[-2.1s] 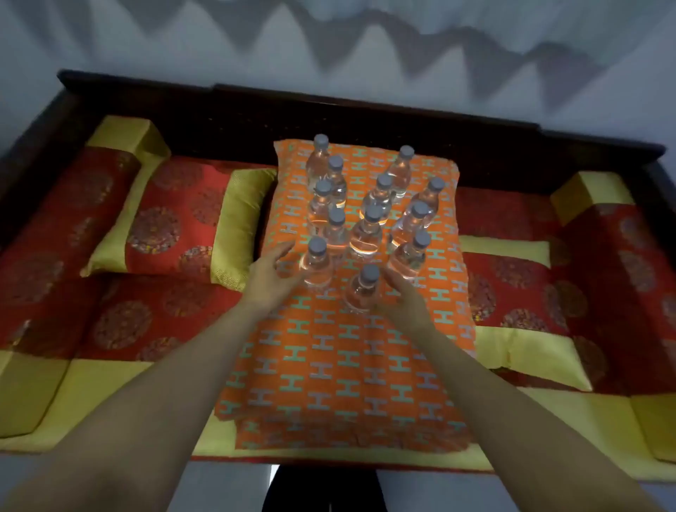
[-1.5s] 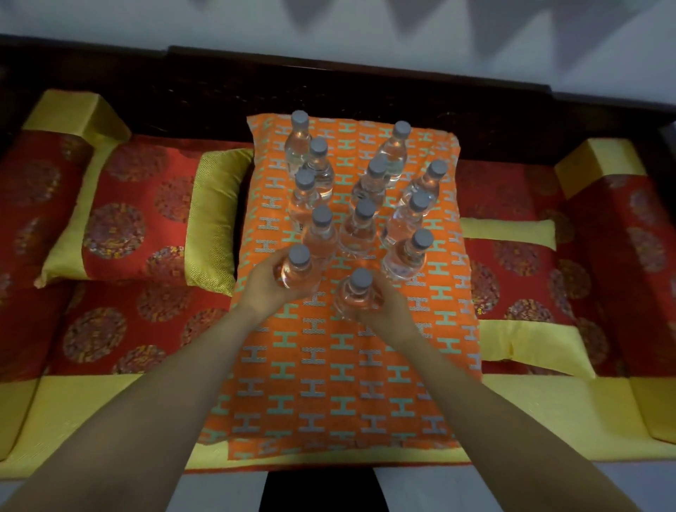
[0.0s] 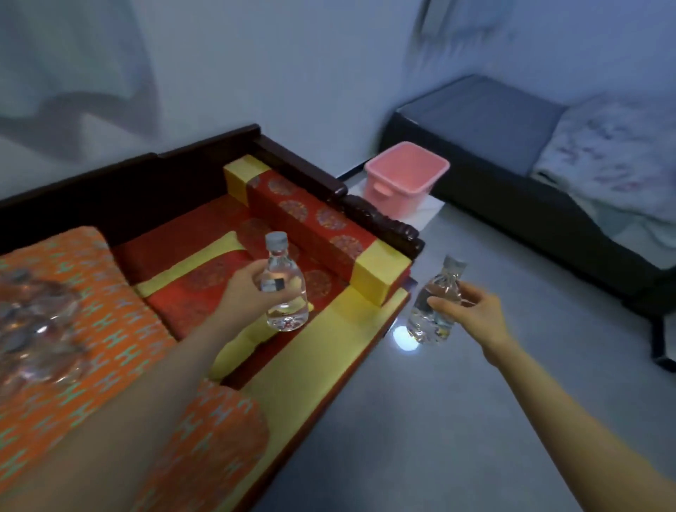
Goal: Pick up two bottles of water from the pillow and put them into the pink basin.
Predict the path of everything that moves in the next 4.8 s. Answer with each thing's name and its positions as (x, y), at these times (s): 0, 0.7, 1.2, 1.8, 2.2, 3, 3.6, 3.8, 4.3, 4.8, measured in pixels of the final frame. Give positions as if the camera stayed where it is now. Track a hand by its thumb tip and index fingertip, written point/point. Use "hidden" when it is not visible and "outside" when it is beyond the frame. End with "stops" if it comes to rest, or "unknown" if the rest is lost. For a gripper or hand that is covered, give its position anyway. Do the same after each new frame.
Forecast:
small clear water bottle with grey cap: (283, 285) (471, 218) (498, 174) (483, 133) (451, 125) (409, 154) (401, 161) (401, 163) (406, 151) (409, 148)
small clear water bottle with grey cap: (436, 303) (596, 259) (588, 197) (544, 131) (487, 120) (416, 151) (409, 158) (409, 157) (408, 159) (413, 149)
left hand: (297, 296)/(289, 272) (480, 232)/(461, 212) (502, 188)/(484, 172) (481, 147)/(462, 137) (450, 135)/(425, 135) (410, 168)/(398, 162) (404, 173)/(392, 167) (403, 177)/(393, 168) (405, 164)/(400, 158) (408, 161)/(401, 158)
right hand: (430, 303)/(437, 287) (585, 261)/(596, 250) (581, 199)/(587, 192) (538, 136)/(538, 129) (479, 130)/(480, 120) (410, 159)/(411, 153) (405, 165)/(405, 157) (409, 159)/(404, 157) (417, 162)/(412, 159) (416, 147)/(412, 155)

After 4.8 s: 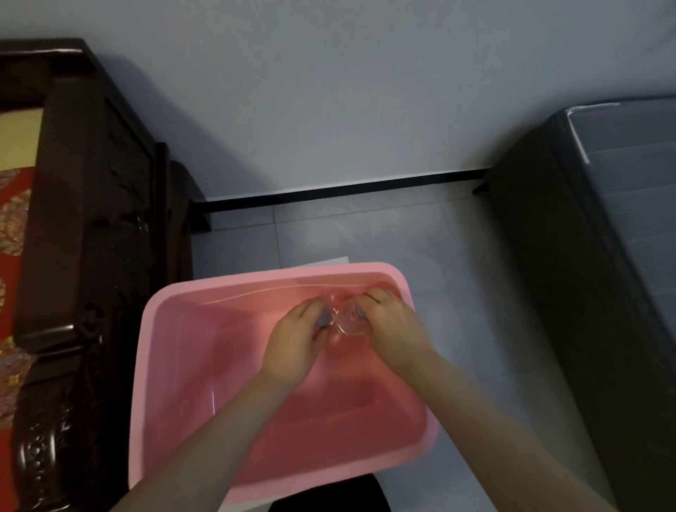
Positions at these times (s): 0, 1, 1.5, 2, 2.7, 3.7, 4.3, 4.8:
left hand: (330, 329)/(329, 303) (63, 283)/(47, 221) unknown
right hand: (369, 317)/(359, 317) (256, 219)/(280, 169) unknown

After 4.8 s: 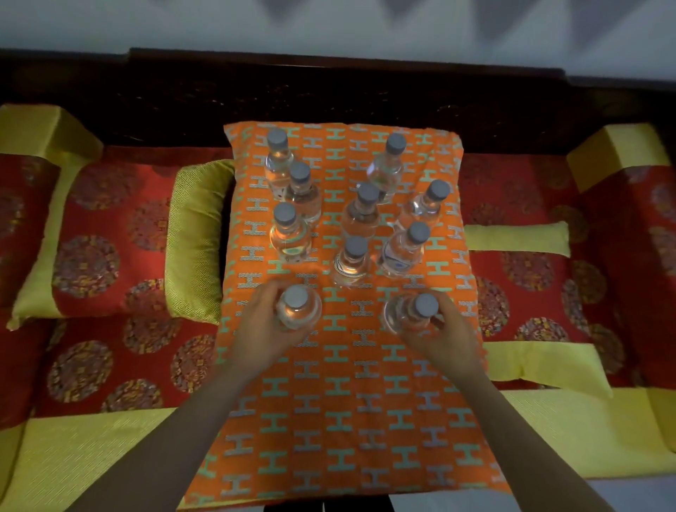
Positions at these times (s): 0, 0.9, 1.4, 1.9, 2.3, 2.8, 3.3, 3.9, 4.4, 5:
small clear water bottle with grey cap: (298, 306) (367, 281) outside outside outside outside outside outside outside outside
small clear water bottle with grey cap: (412, 312) (555, 349) outside outside outside outside outside outside outside outside
left hand: (318, 325)/(299, 290) (392, 296)/(380, 256) outside outside outside outside outside outside outside outside
right hand: (401, 332)/(414, 298) (548, 353)/(564, 342) outside outside outside outside outside outside outside outside

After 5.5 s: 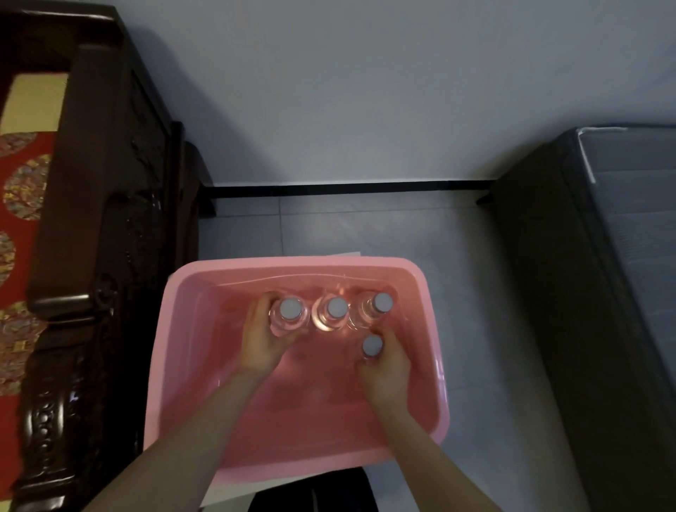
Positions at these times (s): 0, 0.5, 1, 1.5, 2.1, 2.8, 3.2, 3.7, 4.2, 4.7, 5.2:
left hand: (310, 332)/(288, 299) (302, 320)/(297, 287) (299, 317)/(302, 302) (324, 295)/(306, 268) unknown
right hand: (364, 363)/(363, 336) (387, 361)/(370, 341) (402, 390)/(386, 367) (381, 323)/(384, 303) unknown

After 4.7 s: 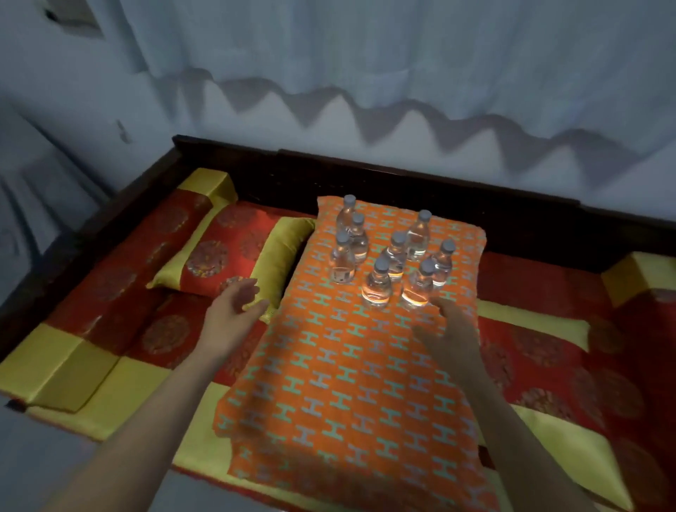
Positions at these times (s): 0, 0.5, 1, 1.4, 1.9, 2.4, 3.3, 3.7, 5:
small clear water bottle with grey cap: (342, 258) (342, 258) (343, 259) (334, 260) (345, 239) (441, 295) outside outside outside
small clear water bottle with grey cap: (377, 284) (377, 284) (383, 292) (390, 294) (436, 303) (574, 425) hidden hidden outside
left hand: (274, 305)/(260, 283) (338, 263)/(323, 238) (347, 271)/(343, 245) (337, 269)/(333, 247) (347, 249)/(344, 225) (442, 316)/(446, 291) outside outside outside
right hand: (411, 329)/(426, 301) (366, 288)/(387, 269) (361, 286)/(384, 269) (368, 282)/(388, 270) (407, 295)/(433, 278) (540, 408)/(593, 407) unknown

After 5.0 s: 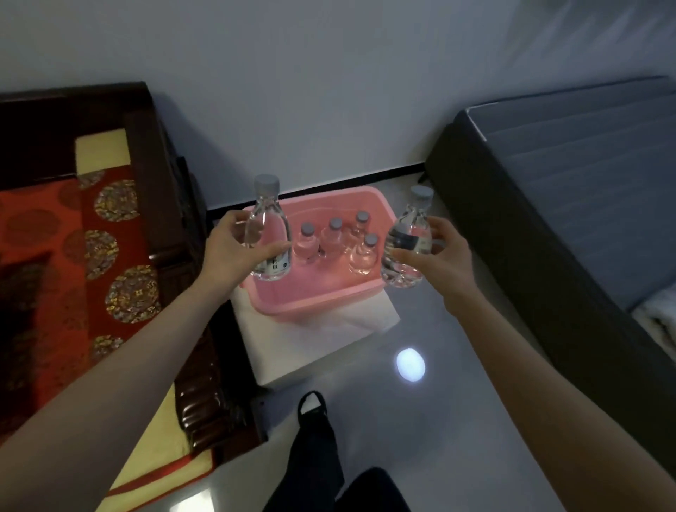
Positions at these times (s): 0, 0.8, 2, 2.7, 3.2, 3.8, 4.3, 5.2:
small clear water bottle with grey cap: (268, 230) (284, 236) (282, 236) (285, 235) (288, 241) (288, 241) hidden hidden
small clear water bottle with grey cap: (408, 239) (343, 246) (336, 255) (335, 255) (344, 257) (344, 257) hidden hidden
left hand: (290, 244)/(258, 219) (303, 242)/(275, 230) (290, 234)/(279, 221) (289, 237)/(285, 231) (267, 156)/(255, 148) unknown
right hand: (392, 254)/(416, 222) (331, 247)/(343, 229) (341, 252)/(330, 243) (354, 259)/(346, 251) (373, 155)/(371, 151) (185, 159)/(170, 124) outside unknown

